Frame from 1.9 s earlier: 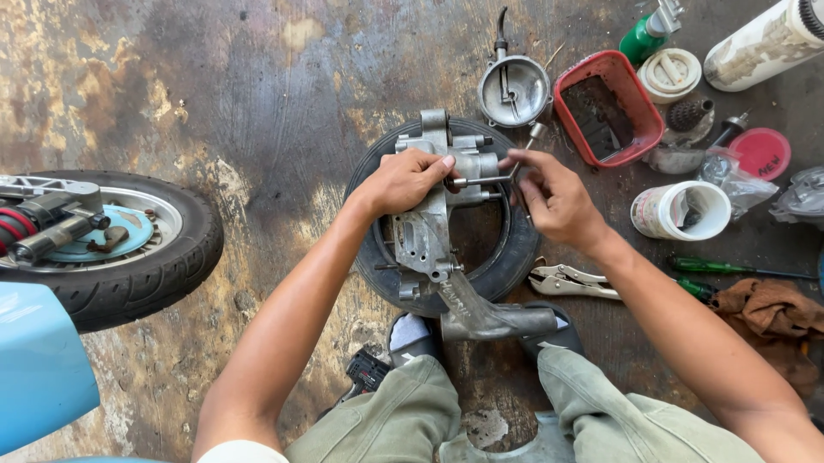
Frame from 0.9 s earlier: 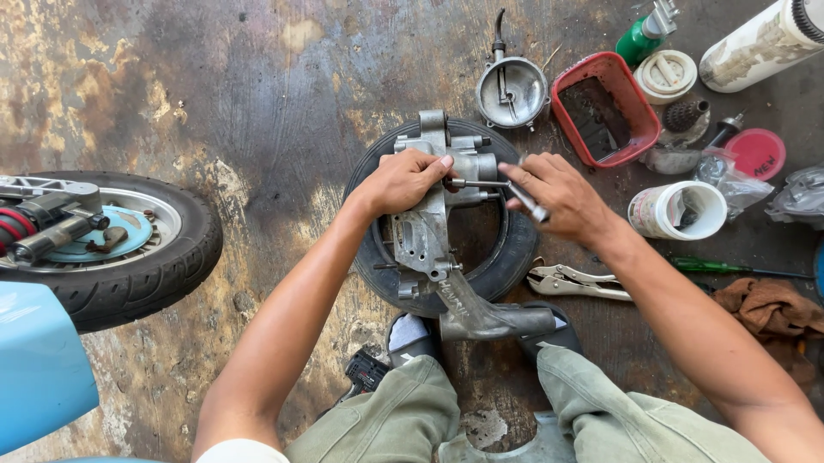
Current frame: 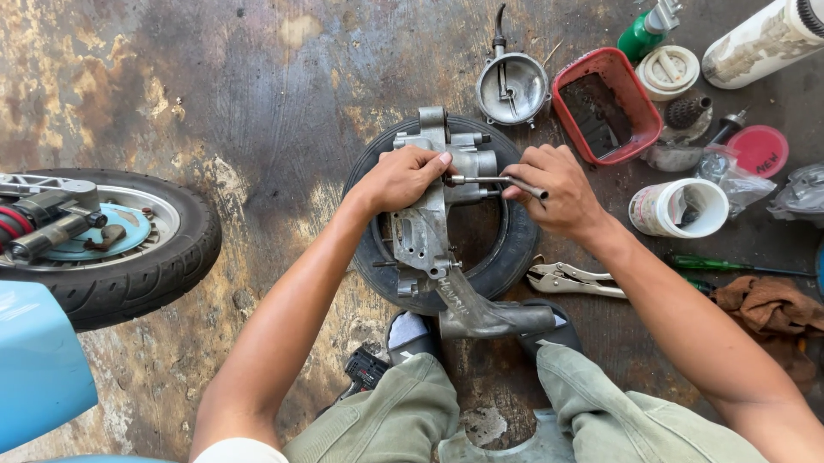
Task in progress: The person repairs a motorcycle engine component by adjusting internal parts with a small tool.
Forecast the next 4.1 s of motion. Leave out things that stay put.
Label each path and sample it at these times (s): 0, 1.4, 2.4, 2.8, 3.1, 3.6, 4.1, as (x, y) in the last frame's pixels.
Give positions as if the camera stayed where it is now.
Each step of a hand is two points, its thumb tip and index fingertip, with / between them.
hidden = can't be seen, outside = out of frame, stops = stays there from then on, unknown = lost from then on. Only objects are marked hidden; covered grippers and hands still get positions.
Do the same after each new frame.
Y-shaped metal socket wrench: (510, 180) (511, 180) (521, 249) (523, 255) (526, 209) (512, 185) (508, 184)
left hand: (443, 158)/(452, 182) (446, 160)/(444, 186) (442, 165)/(444, 166) (441, 171)/(441, 175) (443, 176)/(445, 178) (442, 176)/(444, 179) (449, 182)/(449, 181)
right hand: (500, 197)/(504, 174) (502, 182)/(495, 176) (512, 248)/(504, 248) (514, 252)/(505, 252) (520, 207)/(509, 204) (502, 171)/(495, 177) (501, 182)/(489, 163)

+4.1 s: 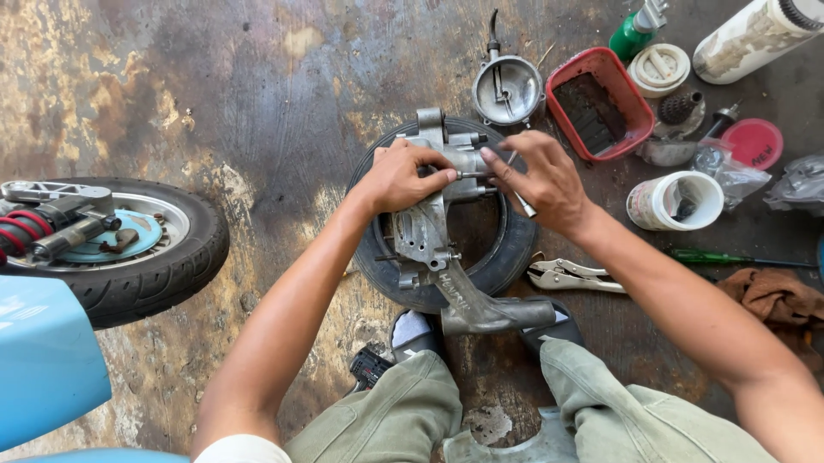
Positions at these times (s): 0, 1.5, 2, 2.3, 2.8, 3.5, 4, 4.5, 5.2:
Y-shaped metal socket wrench: (503, 174) (515, 170) (508, 176) (524, 168) (510, 175) (509, 176) (507, 179) stops
left hand: (447, 174)/(447, 174) (441, 166)/(442, 174) (441, 167)/(443, 175) (442, 165)/(444, 173) (441, 165)/(445, 172) (443, 157)/(442, 176) (454, 171)/(451, 184) (458, 188)/(458, 174) (464, 188)/(463, 176)
right hand: (497, 172)/(484, 154) (517, 176)/(507, 156) (507, 183)/(498, 192) (522, 175)/(514, 155) (510, 177)/(501, 158) (508, 174)/(494, 167) (502, 180)/(487, 158) (509, 164)/(497, 192) (529, 143)/(514, 192)

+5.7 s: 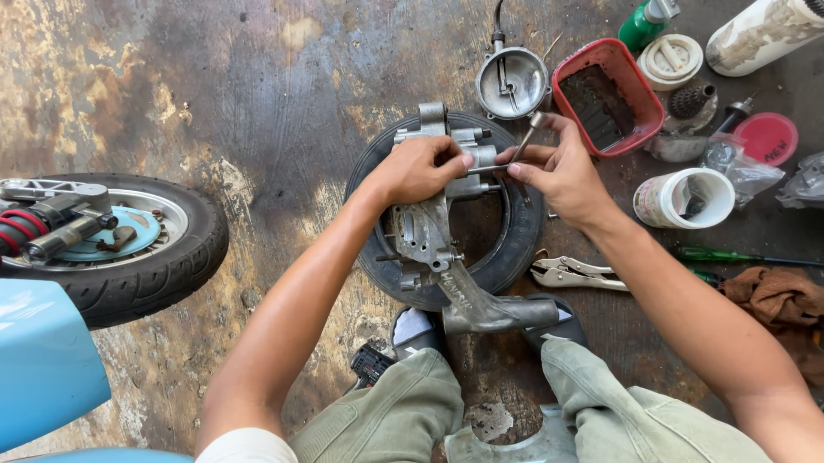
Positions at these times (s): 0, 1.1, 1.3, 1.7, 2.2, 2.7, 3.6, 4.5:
Y-shaped metal socket wrench: (512, 166) (499, 182) (500, 180) (502, 181) (502, 183) (501, 182) (507, 181) (553, 191)
grey metal engine casing: (433, 224) (434, 225) (435, 224) (436, 225) (436, 225) (435, 223) (437, 222) (449, 229)
left hand: (465, 166)/(460, 171) (440, 175)/(440, 171) (441, 176)/(441, 172) (442, 177)/(443, 173) (443, 176)/(446, 171) (444, 175)/(446, 170) (452, 172)/(455, 165) (497, 170)/(507, 150)
right hand: (515, 168)/(535, 123) (457, 175)/(458, 180) (458, 168)/(457, 183) (462, 169)/(458, 185) (460, 174)/(458, 184) (460, 176)/(459, 178) (459, 175)/(455, 170) (512, 173)/(515, 158)

